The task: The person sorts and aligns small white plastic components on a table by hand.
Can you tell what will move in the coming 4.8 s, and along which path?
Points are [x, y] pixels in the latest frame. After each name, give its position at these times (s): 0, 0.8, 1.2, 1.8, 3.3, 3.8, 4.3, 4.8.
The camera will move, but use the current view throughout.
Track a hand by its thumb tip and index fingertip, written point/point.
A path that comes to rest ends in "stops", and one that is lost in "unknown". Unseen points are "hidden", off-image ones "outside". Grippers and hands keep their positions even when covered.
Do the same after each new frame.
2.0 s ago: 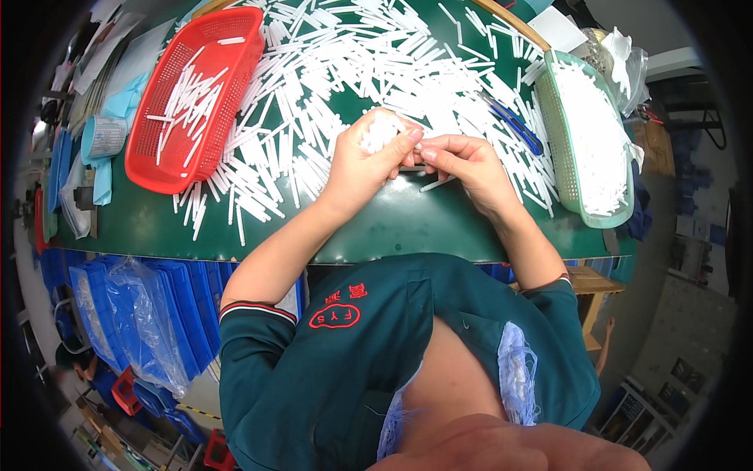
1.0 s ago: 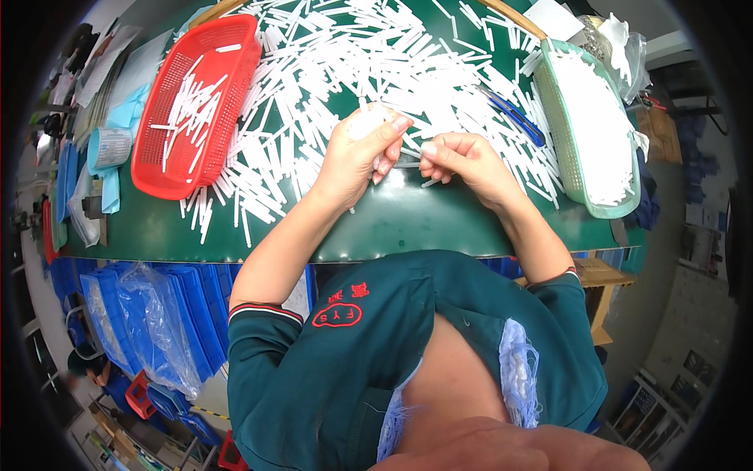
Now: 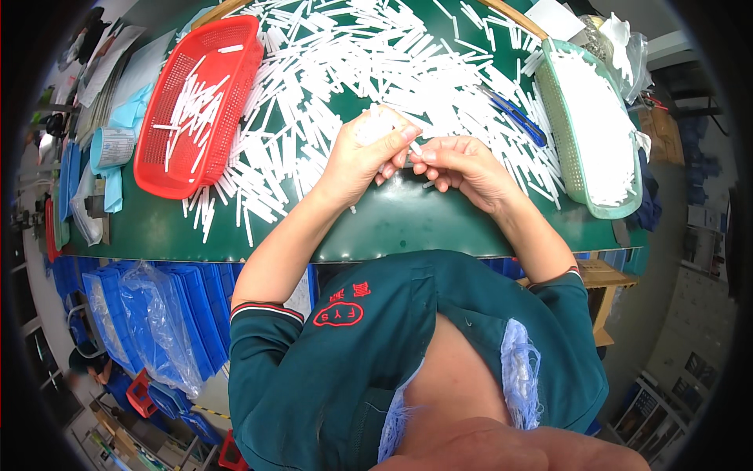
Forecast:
bundle of white plastic tubes: [375, 127] [320, 95] [401, 162] [416, 168] [414, 149] stops
left hand: [411, 127]/[413, 134] [354, 88]/[352, 83] [409, 130]/[428, 128] [421, 138]/[440, 144] [347, 87]/[442, 113] [336, 89]/[438, 111] [336, 88]/[441, 106] [342, 92]/[439, 110]
right hand: [427, 153]/[411, 159] [448, 131]/[440, 152] [420, 180]/[436, 93] [413, 197]/[412, 115] [434, 187]/[422, 133] [437, 182]/[431, 131] [431, 196]/[420, 127] [424, 183]/[412, 124]

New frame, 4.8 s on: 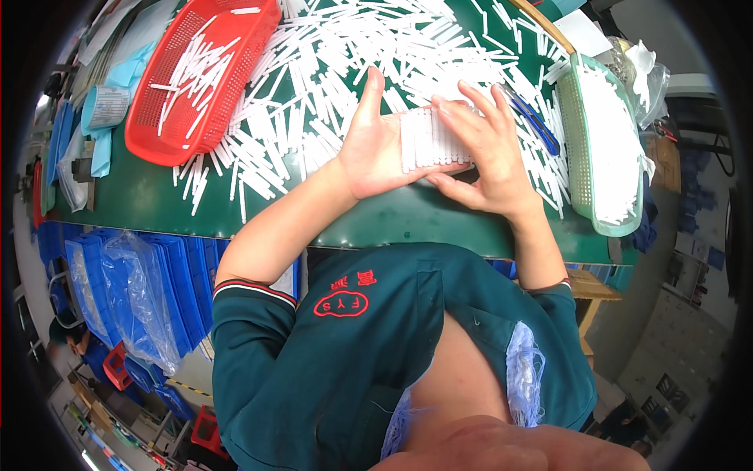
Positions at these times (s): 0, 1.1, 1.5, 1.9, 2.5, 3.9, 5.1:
bundle of white plastic tubes: [433, 139] [432, 132] [425, 121] [424, 132] [425, 133] [424, 132] [418, 131]
left hand: [363, 68]/[461, 103] [360, 62]/[458, 103] [343, 53]/[451, 86] [351, 59]/[460, 97] [354, 59]/[456, 96] [350, 60]/[459, 94] [347, 61]/[469, 103]
right hand: [437, 175]/[436, 112] [640, 142]/[598, 82] [450, 173]/[457, 99] [442, 180]/[435, 119] [441, 181]/[440, 115] [446, 180]/[446, 121] [410, 239]/[386, 190]

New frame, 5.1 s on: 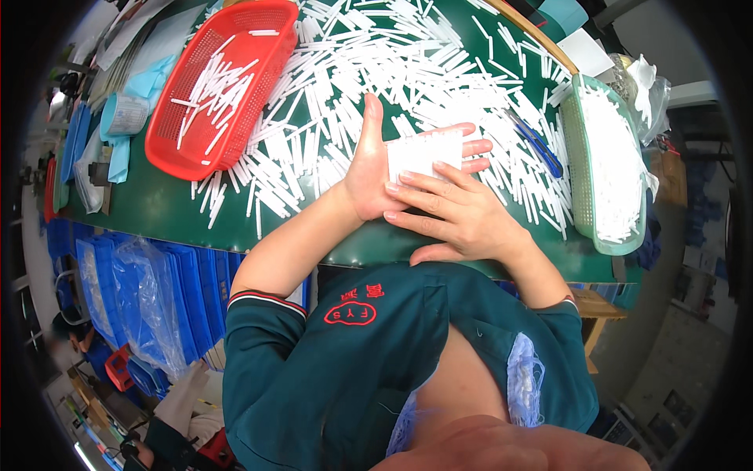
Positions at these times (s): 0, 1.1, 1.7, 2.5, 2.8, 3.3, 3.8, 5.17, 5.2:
bundle of white plastic tubes: [425, 158] [201, 57] [312, 12] outside hidden hidden hidden [419, 32] [425, 52]
left hand: [359, 89]/[473, 129] [152, 45]/[203, 17] [381, 18]/[419, 7] [404, 8]/[397, 2] outside [380, 7]/[370, 2] outside [433, 17]/[437, 21] [444, 37]/[450, 40]
right hand: [417, 260]/[394, 213] [420, 248]/[405, 207] [407, 242]/[389, 215] [409, 223]/[394, 195] [410, 227]/[393, 197] [409, 222]/[392, 194] [408, 218]/[392, 190] [436, 164]/[484, 102] [443, 152]/[509, 88]

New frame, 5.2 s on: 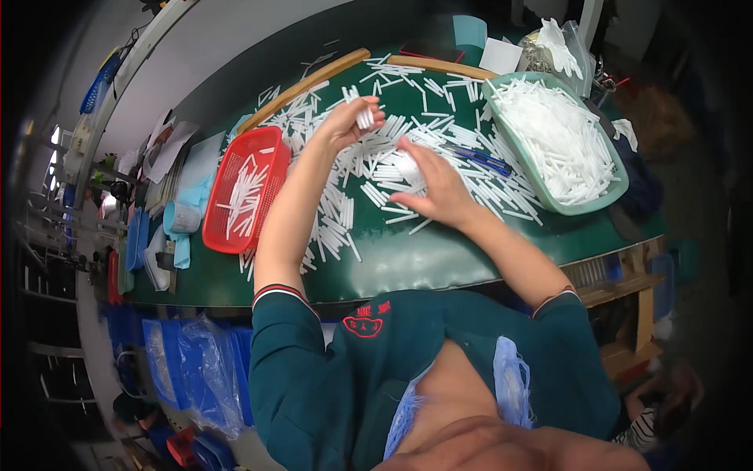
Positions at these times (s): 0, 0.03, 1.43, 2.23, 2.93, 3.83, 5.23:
bundle of white plastic tubes: [365, 117] [373, 130] [388, 211] [399, 222] [403, 219] [410, 235] [395, 219]
left hand: [368, 101]/[374, 102] [379, 112]/[387, 112] [392, 203]/[413, 196] [403, 215]/[419, 208] [404, 219]/[424, 205] [408, 233]/[438, 217] [403, 217]/[414, 210]
right hand: [394, 207]/[401, 148] [397, 196]/[414, 128] [403, 240]/[386, 169] [401, 250]/[382, 194] [410, 219]/[395, 193] [435, 171]/[416, 176] [510, 323]/[498, 320]

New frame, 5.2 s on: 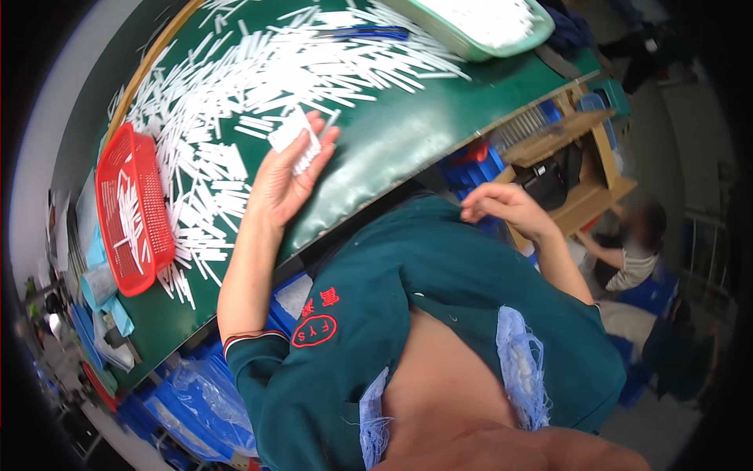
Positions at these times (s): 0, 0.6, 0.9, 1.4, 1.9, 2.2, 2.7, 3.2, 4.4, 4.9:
bundle of white plastic tubes: [295, 140] [392, 172] hidden hidden hidden hidden [429, 185] [333, 152] [293, 144] [288, 143]
small red object: [475, 153] [469, 135] [470, 139] [457, 151] [459, 152] [457, 150] [463, 131] [461, 154] hidden hidden
left hand: [303, 132]/[314, 120] [405, 169]/[406, 163] [406, 141]/[410, 133] [429, 124]/[430, 119] [426, 127]/[427, 121] [412, 141]/[412, 135] [448, 195]/[452, 190] [339, 144]/[359, 130] [294, 140]/[310, 118] [286, 136]/[310, 110]
right hand: [480, 201]/[464, 203] [458, 135]/[462, 126] [460, 140]/[459, 146] [449, 154]/[446, 152] [453, 156]/[452, 153] [451, 154]/[455, 144] [448, 136]/[470, 117] [454, 209]/[448, 207] [301, 137]/[275, 125] [308, 69]/[304, 78]

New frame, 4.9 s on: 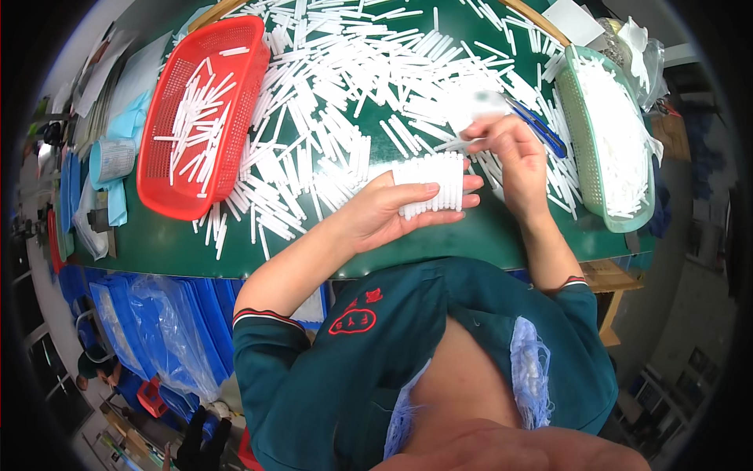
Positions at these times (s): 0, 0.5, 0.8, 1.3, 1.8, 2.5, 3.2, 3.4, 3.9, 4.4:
bundle of white plastic tubes: [429, 185] [423, 169] [418, 162] [423, 166] [427, 178] [421, 165] stops
left hand: [440, 184]/[463, 166] [357, 111]/[458, 147] [343, 108]/[450, 135] [350, 110]/[454, 136] [373, 117]/[457, 147] [329, 114]/[449, 124] [331, 108]/[442, 133] [336, 109]/[444, 134] [327, 107]/[446, 131] [324, 105]/[447, 133]
right hand: [494, 137]/[480, 136] [506, 123]/[494, 116] [439, 195]/[470, 88] [432, 202]/[440, 113] [418, 213]/[414, 138] [437, 213]/[420, 151] [440, 203]/[425, 148] [436, 208]/[419, 151] [445, 197]/[438, 126] [445, 204]/[430, 144]

